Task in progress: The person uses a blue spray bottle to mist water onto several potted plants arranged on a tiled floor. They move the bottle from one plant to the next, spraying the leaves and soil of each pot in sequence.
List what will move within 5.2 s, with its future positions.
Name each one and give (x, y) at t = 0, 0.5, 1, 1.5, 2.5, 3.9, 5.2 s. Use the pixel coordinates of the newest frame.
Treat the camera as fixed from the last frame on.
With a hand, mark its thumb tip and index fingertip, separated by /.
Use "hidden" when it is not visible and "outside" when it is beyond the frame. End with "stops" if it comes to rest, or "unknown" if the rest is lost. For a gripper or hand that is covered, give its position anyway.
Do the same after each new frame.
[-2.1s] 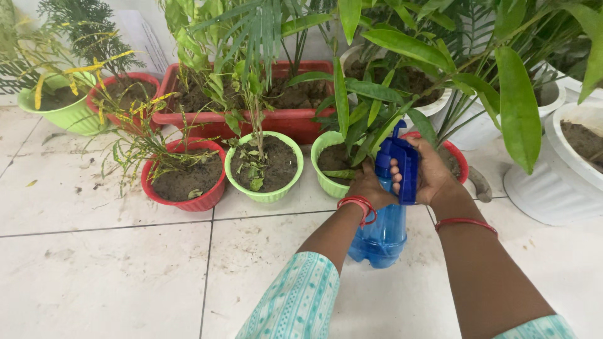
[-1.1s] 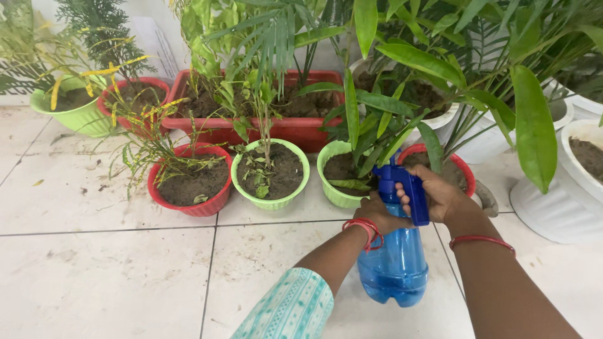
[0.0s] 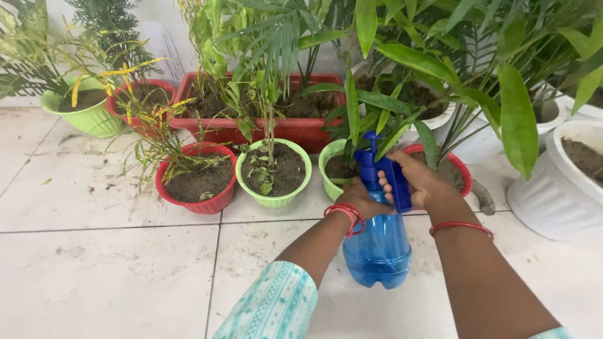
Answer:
blue spray bottle: (377, 218) (376, 220) (404, 218) (402, 213) (405, 216) (410, 210) (412, 204)
left hand: (395, 215)/(360, 186) (396, 217)/(358, 183) (425, 216)/(382, 175) (421, 214)/(392, 174) (400, 196)/(381, 175) (407, 201)/(392, 179) (412, 201)/(387, 173)
right hand: (389, 153)/(382, 174) (394, 148)/(386, 175) (428, 142)/(417, 174) (444, 137)/(423, 174) (404, 158)/(402, 182) (412, 152)/(407, 176) (420, 149)/(414, 170)

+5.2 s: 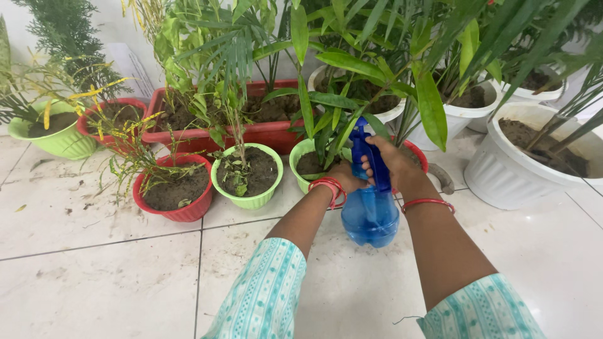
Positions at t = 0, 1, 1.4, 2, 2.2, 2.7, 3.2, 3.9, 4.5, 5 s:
blue spray bottle: (368, 190) (370, 192) (377, 199) (375, 206) (377, 205) (373, 203) (365, 197) (360, 203) (358, 202) (341, 202)
left hand: (368, 188)/(346, 165) (371, 190)/(346, 167) (371, 197)/(345, 170) (371, 206)/(350, 178) (371, 206)/(346, 180) (369, 205)/(348, 183) (361, 195)/(344, 182) (349, 186)/(333, 170) (348, 187)/(326, 168) (334, 185)/(314, 166)
right hand: (368, 139)/(366, 159) (374, 140)/(373, 161) (376, 141)/(375, 167) (364, 152)/(366, 173) (361, 150)/(363, 174) (356, 153)/(360, 175) (345, 155)/(349, 172) (342, 155)/(346, 176) (341, 158)/(344, 176) (331, 154)/(333, 173)

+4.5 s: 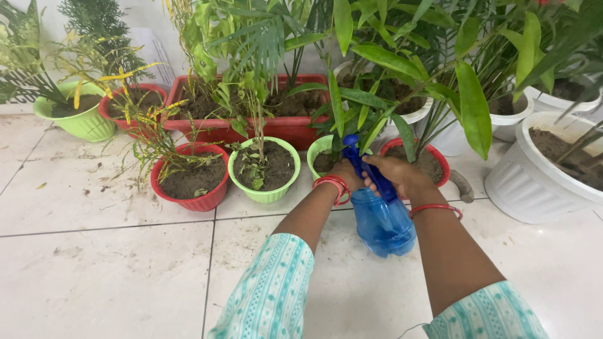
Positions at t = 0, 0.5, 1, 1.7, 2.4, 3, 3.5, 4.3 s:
blue spray bottle: (378, 203) (360, 202) (372, 217) (398, 217) (416, 216) (392, 221) (399, 207) (387, 194)
left hand: (368, 187)/(346, 167) (354, 184)/(333, 163) (357, 196)/(340, 178) (386, 209)/(373, 186) (406, 214)/(392, 174) (388, 214)/(370, 198) (392, 207)/(382, 186) (375, 196)/(352, 175)
right hand: (364, 158)/(366, 175) (354, 153)/(356, 172) (357, 159)/(363, 185) (390, 161)/(392, 184) (406, 165)/(408, 186) (384, 164)/(386, 189) (383, 155)/(389, 180) (401, 136)/(397, 162)

